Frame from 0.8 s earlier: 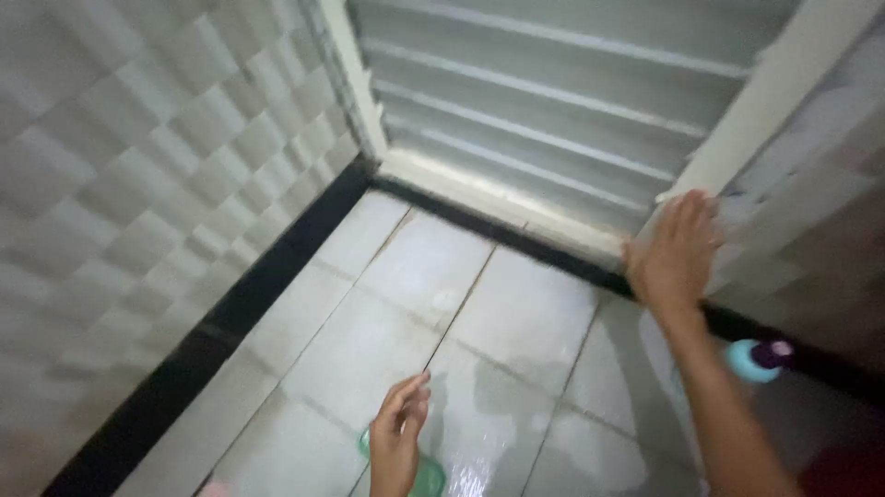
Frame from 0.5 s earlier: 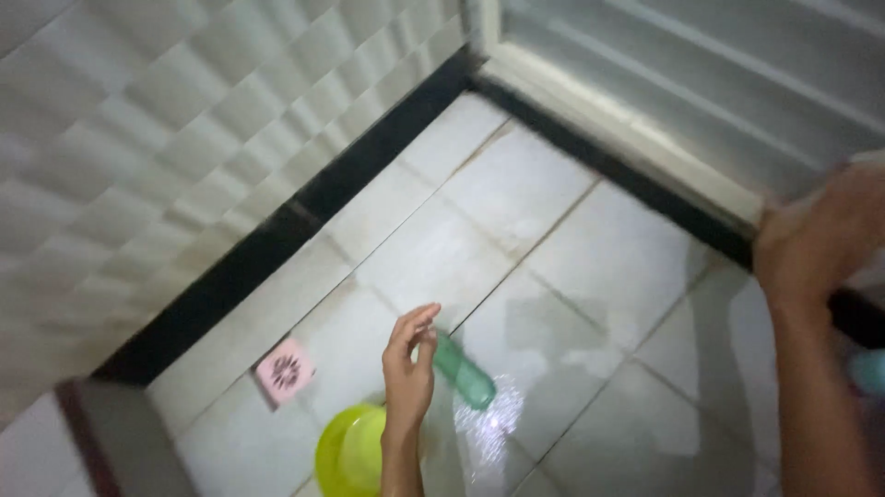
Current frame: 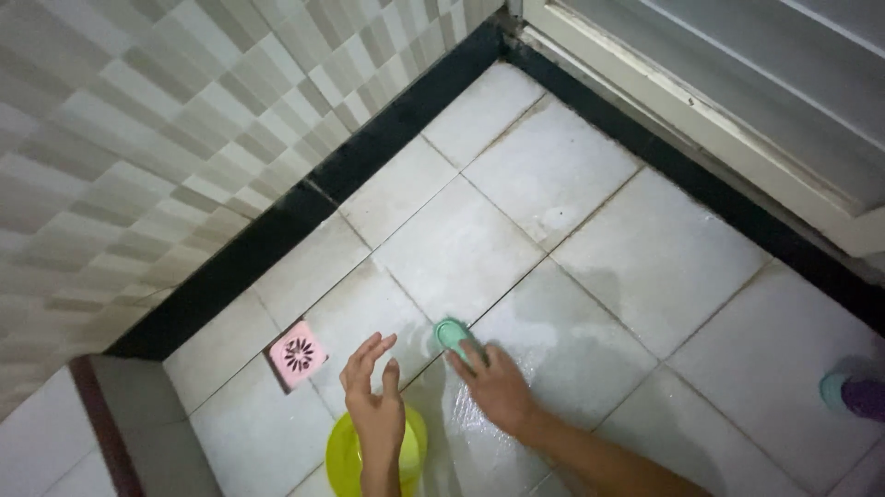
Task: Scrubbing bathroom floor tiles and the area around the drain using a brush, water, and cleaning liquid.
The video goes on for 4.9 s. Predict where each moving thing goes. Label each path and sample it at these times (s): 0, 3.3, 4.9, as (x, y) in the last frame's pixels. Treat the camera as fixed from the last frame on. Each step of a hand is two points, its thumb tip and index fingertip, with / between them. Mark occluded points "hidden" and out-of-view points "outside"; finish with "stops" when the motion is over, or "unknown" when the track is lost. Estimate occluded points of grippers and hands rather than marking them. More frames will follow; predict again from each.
green scrub brush: (462, 348) (561, 207) (787, 290)
lime-green water dipper: (373, 453) (411, 353) (416, 306)
left hand: (392, 363)/(396, 338) (414, 390)/(415, 383) (535, 367)/(514, 323)
right hand: (482, 373)/(454, 347) (555, 229)/(555, 212) (745, 319)/(771, 285)

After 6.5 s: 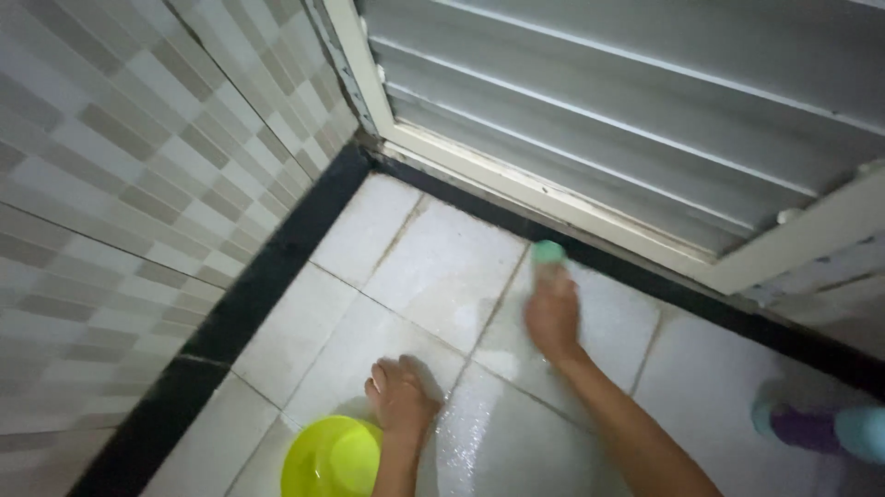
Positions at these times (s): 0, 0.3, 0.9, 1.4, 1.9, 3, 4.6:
green scrub brush: (549, 266) (537, 282) (481, 381) (487, 366) (462, 415) (521, 439) (508, 408)
lime-green water dipper: (335, 463) (335, 463) (335, 463) (334, 476) (340, 472) outside (342, 478)
left hand: (432, 401)/(404, 362) (429, 414)/(400, 370) (327, 472)/(262, 469) (392, 483)/(282, 481) (392, 482)/(284, 476) outside (367, 477)/(293, 471)
right hand: (544, 295)/(540, 267) (540, 302)/(529, 282) (506, 401)/(482, 373) (515, 377)/(493, 356) (477, 431)/(467, 415) (535, 480)/(512, 450) (545, 426)/(547, 441)

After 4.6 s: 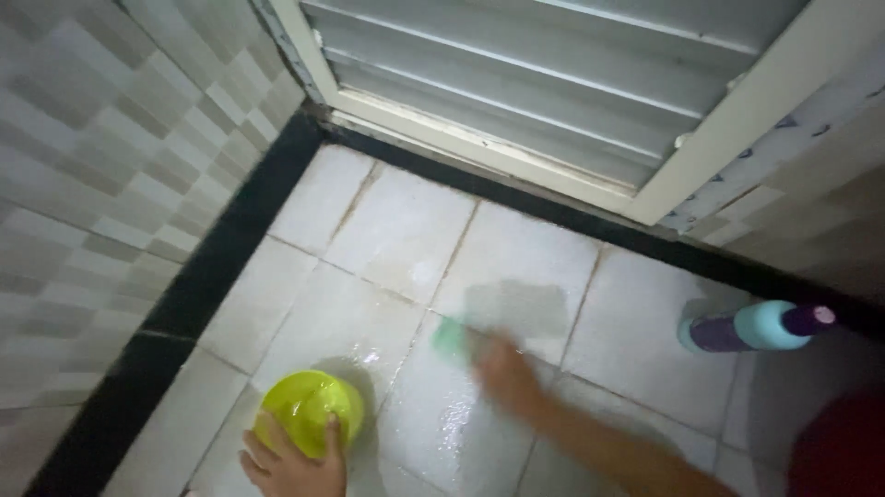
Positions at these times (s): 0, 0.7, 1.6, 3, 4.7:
green scrub brush: (462, 342) (412, 300) (328, 351) (420, 350) (504, 426)
left hand: (335, 416)/(263, 418) (355, 388)/(278, 375) (342, 380)/(276, 369) (341, 388)/(274, 375) (311, 491)/outside
right hand: (496, 354)/(498, 367) (424, 307)/(423, 306) (315, 332)/(356, 354) (442, 358)/(428, 342) (524, 455)/(507, 432)

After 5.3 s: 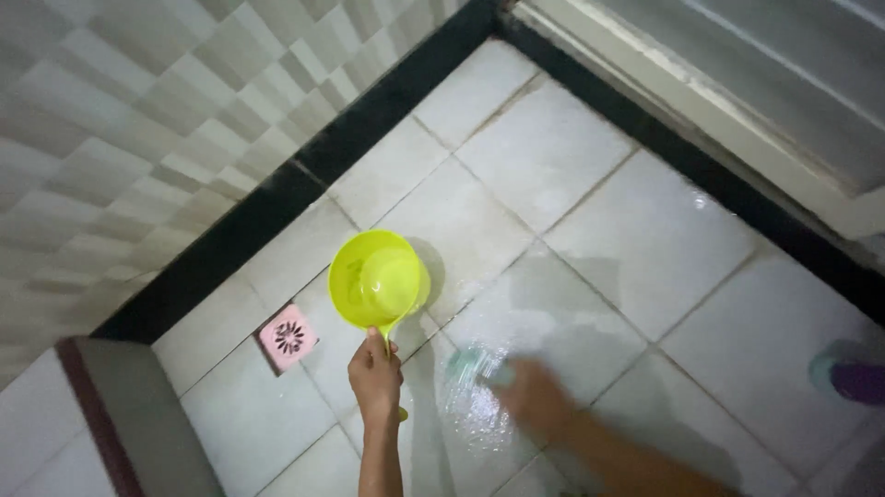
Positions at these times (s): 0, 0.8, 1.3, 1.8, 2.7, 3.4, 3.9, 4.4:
green scrub brush: (484, 370) (534, 201) (474, 206) (373, 300) (473, 293) (448, 322) (429, 399) (444, 449)
lime-green water dipper: (378, 282) (288, 351) (270, 352) (225, 356) (165, 485) outside (217, 447) (294, 399)
left hand: (369, 331)/(396, 357) (285, 410)/(311, 441) (272, 407)/(310, 421) (223, 423)/(259, 436) outside outside outside (284, 465)/(301, 492)
right hand: (495, 375)/(504, 357) (523, 218)/(539, 213) (472, 229)/(472, 207) (389, 304)/(382, 300) (467, 318)/(474, 294) (442, 342)/(441, 321) (434, 428)/(442, 416) (443, 461)/(465, 474)

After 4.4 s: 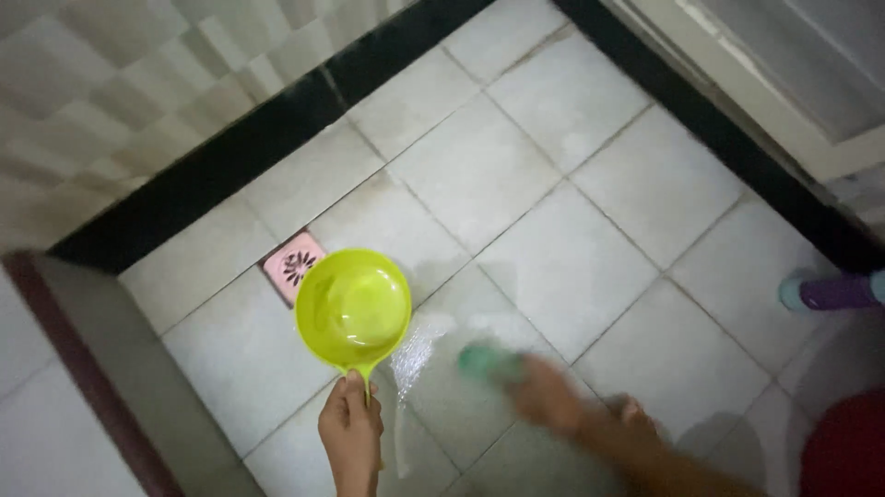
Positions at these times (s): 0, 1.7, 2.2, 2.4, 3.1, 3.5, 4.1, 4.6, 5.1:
green scrub brush: (494, 366) (527, 56) (648, 49) (599, 2) (536, 66) (523, 60) (553, 96) (605, 72) (605, 72)
lime-green water dipper: (353, 311) (451, 161) (456, 144) (458, 122) (462, 116) (461, 109) stops
light blue and purple cleaner bottle: (838, 291) (838, 291) (838, 291) (838, 291) (838, 291) (838, 291) (838, 291) (838, 291) (692, 39)
purple bottle cap: hidden hidden hidden hidden hidden hidden hidden (723, 9) (687, 59)
left hand: (351, 375)/(371, 401) (457, 203)/(470, 225) (469, 186)/(462, 185) (480, 169)/(477, 160) (444, 131)/(411, 123) (450, 128)/(419, 123) (469, 117)/(428, 96) (548, 74)/(550, 52) (667, 34)/(647, 22)
right hand: (496, 375)/(513, 388) (512, 77)/(519, 108) (625, 95)/(642, 57) (596, 9)/(586, 58) (540, 101)/(536, 82) (520, 73)/(528, 83) (543, 153)/(537, 113) (564, 142)/(558, 151) (619, 124)/(625, 121)

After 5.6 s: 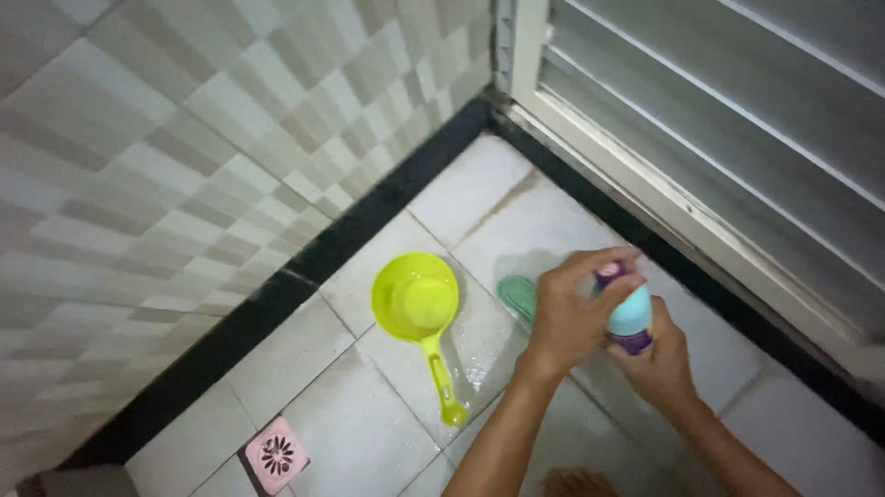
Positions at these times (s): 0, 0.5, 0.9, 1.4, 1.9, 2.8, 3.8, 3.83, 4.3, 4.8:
green scrub brush: (526, 301) (526, 301) (526, 301) (526, 301) (526, 301) (528, 286) (532, 186) (528, 192) (489, 240) (464, 245)
light blue and purple cleaner bottle: (629, 322) (570, 296) (582, 252) (560, 217) (553, 241) (468, 328) (457, 365) stops
purple bottle cap: (611, 273) (523, 257) (453, 258) (424, 284) (416, 292) (445, 328) (432, 361) (436, 362) (396, 396) (390, 383)
left hand: (636, 280)/(633, 257) (533, 270)/(542, 246) (452, 253)/(456, 271) (423, 288)/(430, 309) (419, 305)/(428, 302) (494, 336)/(452, 312) (483, 365)/(442, 349) (483, 364)/(442, 350) (431, 404)/(404, 376) (401, 371)/(404, 369)
right hand: (603, 345)/(621, 306) (559, 320)/(565, 282) (575, 283)/(595, 260) (546, 228)/(578, 219) (544, 259)/(554, 230) (540, 307)/(540, 288) (535, 217)/(534, 191) (535, 223)/(531, 201) (511, 260)/(499, 236) (484, 271)/(479, 254)

